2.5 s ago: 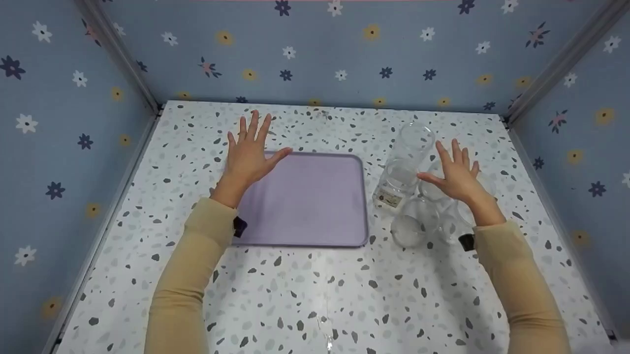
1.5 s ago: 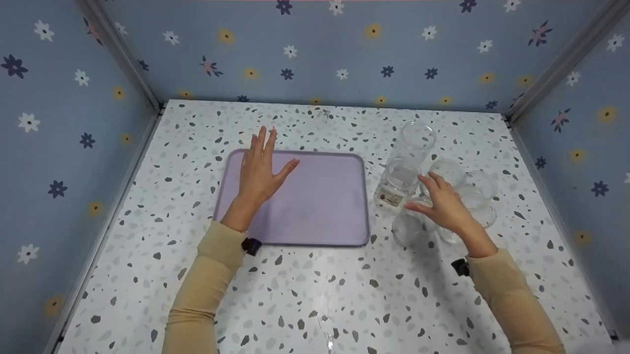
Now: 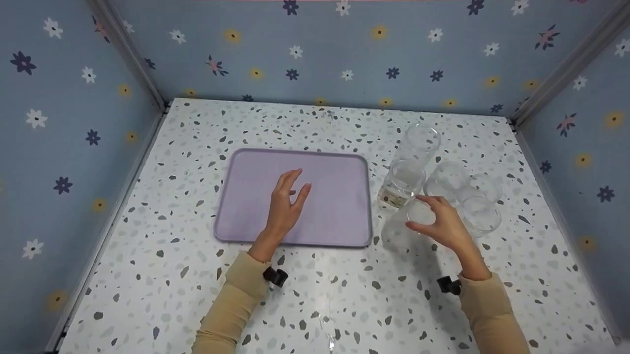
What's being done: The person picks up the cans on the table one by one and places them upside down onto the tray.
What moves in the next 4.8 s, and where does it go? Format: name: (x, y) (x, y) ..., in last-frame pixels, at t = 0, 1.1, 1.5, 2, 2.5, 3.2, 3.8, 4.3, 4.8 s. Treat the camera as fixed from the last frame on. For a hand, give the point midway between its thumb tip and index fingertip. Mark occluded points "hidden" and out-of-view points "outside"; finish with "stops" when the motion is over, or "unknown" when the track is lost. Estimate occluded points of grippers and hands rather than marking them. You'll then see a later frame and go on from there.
small frosted round plastic jar: (408, 224) (368, 207) (362, 206) (358, 205) (354, 205) (341, 201) (318, 192) (296, 180) (274, 169)
left hand: (299, 172) (322, 185) (329, 192) (332, 196) (331, 196) (321, 189) (306, 179) (288, 163) (271, 150)
right hand: (403, 204) (379, 190) (375, 189) (371, 190) (369, 191) (370, 189) (381, 180) (388, 168) (388, 164)

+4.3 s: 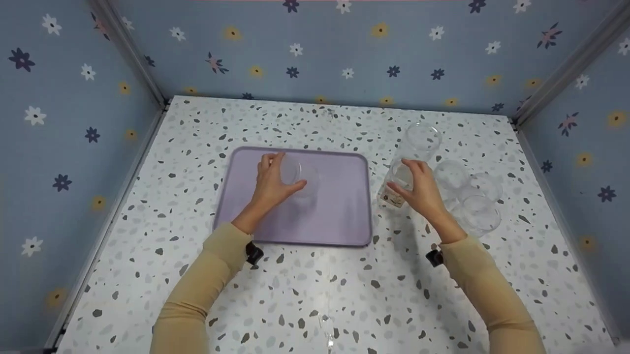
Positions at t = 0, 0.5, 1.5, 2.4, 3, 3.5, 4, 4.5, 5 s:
small frosted round plastic jar: (295, 179) (274, 167) (254, 156) stops
square clear jar with label: (401, 183) (401, 183) (400, 182) (400, 183) (400, 182) (398, 182) (395, 176) (386, 168) (374, 158)
left hand: (288, 161) (271, 148) (252, 138) (249, 137) (249, 137) (251, 133) (259, 124) (278, 120) (287, 125)
right hand: (388, 167) (388, 163) (388, 162) (388, 164) (389, 165) (389, 162) (387, 156) (383, 148) (380, 141)

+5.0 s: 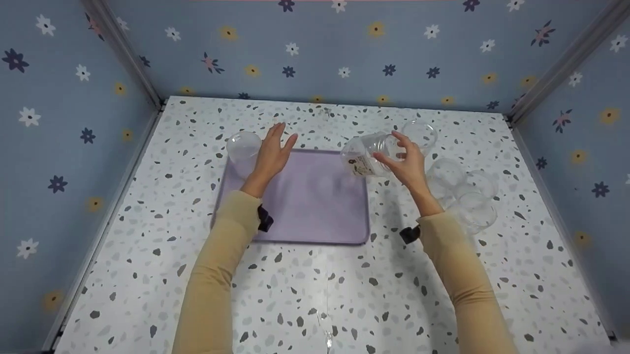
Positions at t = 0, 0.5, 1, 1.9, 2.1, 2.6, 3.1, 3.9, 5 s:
square clear jar with label: (370, 156) (358, 157) (352, 162) (348, 173) (346, 174) (347, 174) (344, 173) (323, 165) (303, 162)
left hand: (284, 124) (292, 132) (310, 144) (317, 156) (318, 158) (319, 158) (316, 158) (313, 146) (306, 143)
right hand: (376, 139) (370, 142) (366, 148) (363, 158) (362, 159) (362, 158) (360, 160) (372, 161) (405, 172)

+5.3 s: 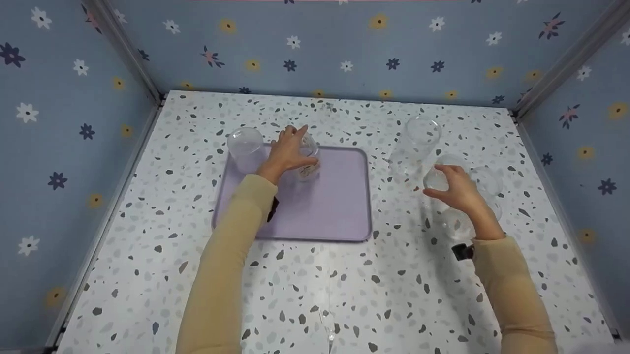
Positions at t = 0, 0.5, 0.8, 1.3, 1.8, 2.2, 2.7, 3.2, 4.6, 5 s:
medium clear round plastic jar: (470, 214) (470, 214) (470, 214) (470, 214) (469, 213) (469, 214) (461, 212) (444, 204) (407, 176) (398, 175)
left hand: (306, 138) (306, 136) (308, 135) (308, 135) (308, 135) (307, 135) (307, 131) (309, 117) (331, 135) (340, 145)
right hand: (423, 174) (443, 178) (449, 183) (453, 189) (455, 193) (457, 195) (451, 190) (445, 179) (423, 161) (412, 161)

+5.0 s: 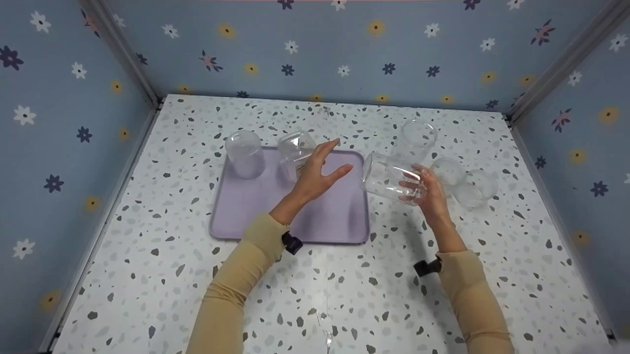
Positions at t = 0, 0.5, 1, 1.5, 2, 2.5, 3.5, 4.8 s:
medium clear round plastic jar: (395, 177) (385, 179) (378, 179) (375, 179) (372, 178) (364, 172) (352, 168) (346, 161)
left hand: (338, 148) (349, 160) (353, 162) (354, 163) (354, 163) (352, 158) (348, 153) (350, 146)
right hand: (409, 164) (399, 165) (392, 165) (390, 165) (388, 161) (393, 156) (393, 134) (403, 121)

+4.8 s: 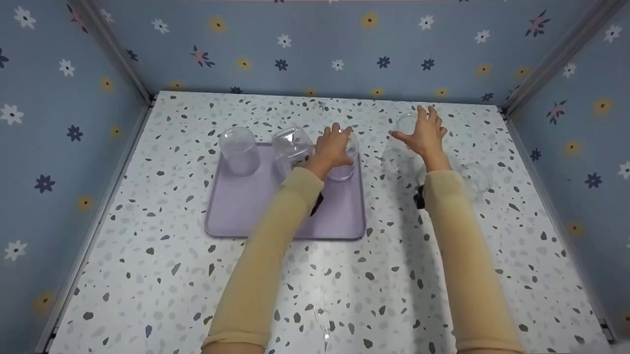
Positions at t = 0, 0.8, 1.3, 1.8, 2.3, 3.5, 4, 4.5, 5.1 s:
tall clear round plastic jar: (407, 146) (407, 146) (407, 146) (404, 145) (401, 151) (381, 167) (372, 166) (364, 168) (360, 170)
left hand: (345, 141) (346, 139) (348, 139) (347, 133) (344, 125) (344, 148) (338, 158) (332, 165) (329, 167)
right hand: (398, 115) (400, 118) (401, 119) (403, 119) (403, 120) (397, 138) (395, 142) (390, 149) (385, 151)

